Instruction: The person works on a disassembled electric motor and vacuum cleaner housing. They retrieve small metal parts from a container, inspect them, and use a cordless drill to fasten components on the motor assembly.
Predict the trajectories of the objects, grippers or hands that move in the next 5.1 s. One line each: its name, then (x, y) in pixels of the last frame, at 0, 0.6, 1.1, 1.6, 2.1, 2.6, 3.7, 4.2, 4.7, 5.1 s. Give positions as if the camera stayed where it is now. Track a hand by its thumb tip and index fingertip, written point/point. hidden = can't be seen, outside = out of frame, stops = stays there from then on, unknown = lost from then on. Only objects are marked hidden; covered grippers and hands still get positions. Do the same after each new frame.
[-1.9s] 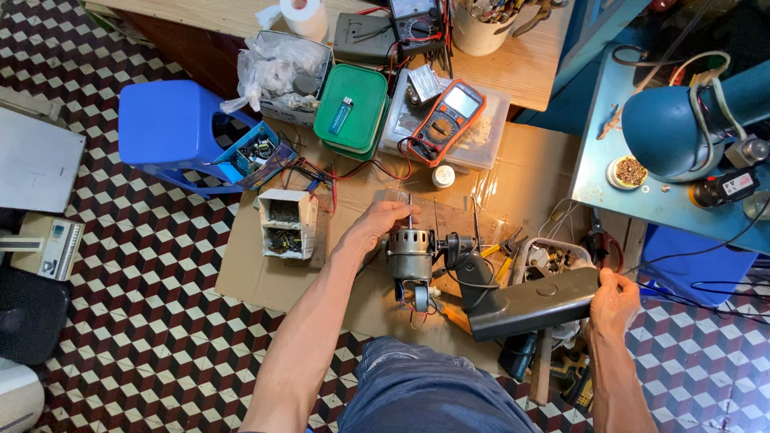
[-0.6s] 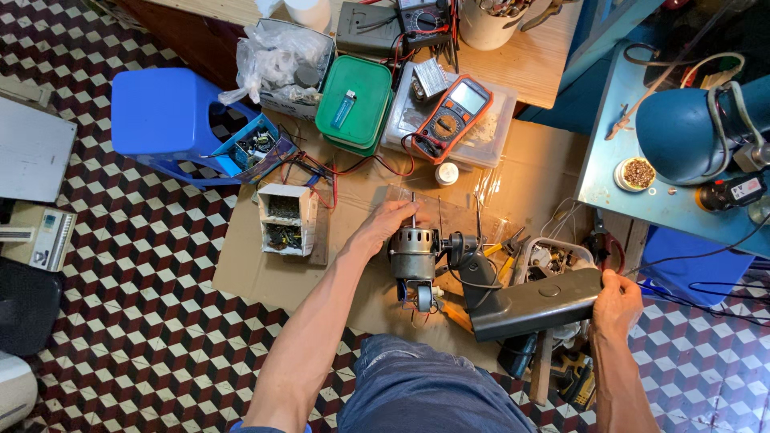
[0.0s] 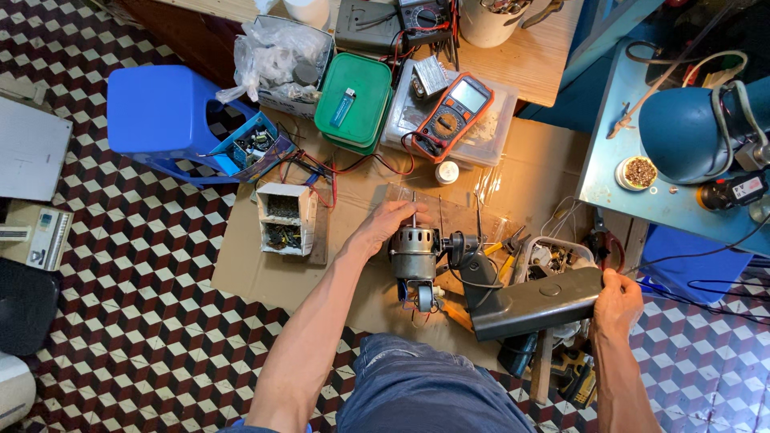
left hand: (416, 206)/(424, 211) (420, 204)/(424, 214) (420, 206)/(420, 217) (413, 206)/(418, 213) (414, 208)/(420, 213) (412, 208)/(418, 214) (420, 209)/(409, 214) (418, 206)/(415, 216) (429, 215)/(422, 221) (430, 215)/(422, 220)
right hand: (609, 271)/(612, 275) (609, 271)/(612, 276) (611, 271)/(612, 274) (608, 273)/(610, 275) (607, 272)/(607, 275) (606, 271)/(607, 273) (607, 272)/(608, 276) (474, 272)/(486, 261) (400, 272)/(440, 264) (399, 274)/(439, 267)

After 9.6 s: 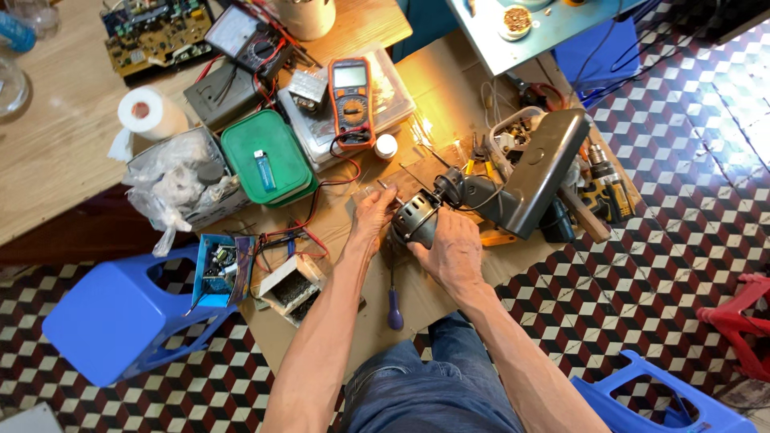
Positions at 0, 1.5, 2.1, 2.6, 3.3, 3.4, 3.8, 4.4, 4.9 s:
left hand: (392, 189)/(397, 195) (369, 246)/(377, 245) (363, 235)/(355, 231) (356, 237)/(354, 237) (443, 181)/(450, 182) (441, 181)/(446, 181) (446, 170)/(442, 163) (490, 105)/(475, 114) (504, 127)/(472, 87)
right hand: (412, 248)/(440, 209) (509, 221)/(493, 222) (538, 208)/(522, 213) (533, 215)/(518, 219) (581, 179)/(544, 208) (591, 170)/(551, 198) (605, 98)/(554, 127) (628, 18)/(579, 53) outside

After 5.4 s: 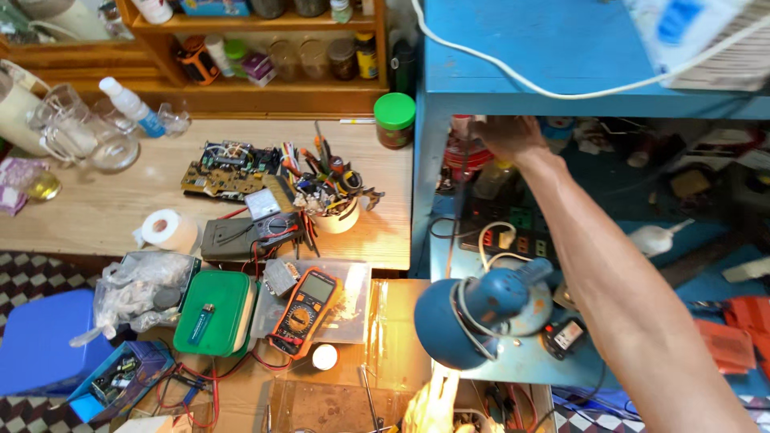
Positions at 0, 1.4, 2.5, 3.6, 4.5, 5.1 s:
white plastic jar with red label: (467, 127) (615, 292) outside (400, 403) (399, 407) (400, 416)
red jar lid: hidden (680, 300) outside (535, 375) (546, 352) (546, 352)
left hand: (467, 432)/(451, 362) (464, 414)/(451, 350) outside/(412, 432) (409, 427)/(400, 376) (407, 432)/(397, 374) outside/(398, 379)
right hand: (470, 126)/(479, 107) (634, 300)/(699, 267) outside (508, 376)/(552, 359) (497, 401)/(513, 386) outside/(440, 411)

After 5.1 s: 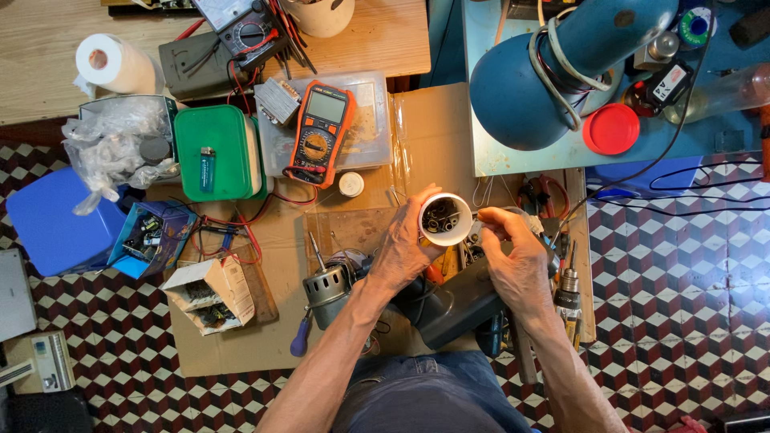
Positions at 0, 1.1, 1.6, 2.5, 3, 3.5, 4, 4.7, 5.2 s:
white plastic jar with red label: (444, 221) (456, 237) (463, 236) (475, 232) (482, 230) (480, 228) (474, 227) (470, 223) (431, 175)
handful of small dark washers: hidden (446, 229) (449, 222) (440, 205) (443, 201) (440, 199) (434, 197) (428, 196) (361, 196)
left hand: (454, 244)/(437, 189) (416, 178)/(461, 181) (431, 178)/(472, 180) (426, 170)/(456, 165) (425, 169)/(456, 153) (422, 170)/(452, 152) (412, 169)/(442, 152) (408, 172)/(433, 155) (339, 174)/(358, 155)
right hand: (484, 230)/(484, 210) (459, 263)/(465, 213) (471, 263)/(475, 211) (479, 262)/(488, 207) (477, 261)/(496, 205) (467, 261)/(492, 205) (452, 256)/(481, 213) (446, 250)/(481, 210) (414, 190)/(448, 164)

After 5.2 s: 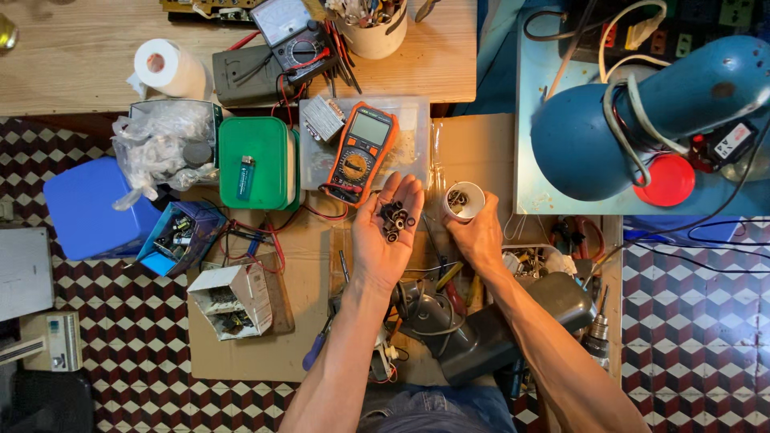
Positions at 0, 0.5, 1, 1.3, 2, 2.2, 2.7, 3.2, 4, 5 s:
handful of small dark washers: (393, 219) (371, 226) (368, 235) (371, 236) (372, 236) (375, 236) (370, 236) (391, 250) (406, 261) (474, 226)
left hand: (373, 195)/(395, 178) (351, 201)/(371, 185) (347, 210)/(368, 193) (350, 211)/(371, 196) (352, 211)/(374, 197) (353, 210)/(375, 196) (349, 210)/(371, 197) (376, 219)/(401, 209) (392, 229)/(417, 219) (457, 192)/(490, 177)
right hand: (443, 216)/(481, 193) (444, 215)/(467, 180) (432, 172)/(429, 161) (431, 169)/(429, 162) (462, 177)/(459, 177) (452, 182)/(450, 179) (445, 186)/(444, 180) (540, 204)/(546, 197) (499, 214)/(502, 211) (501, 245)/(510, 227)

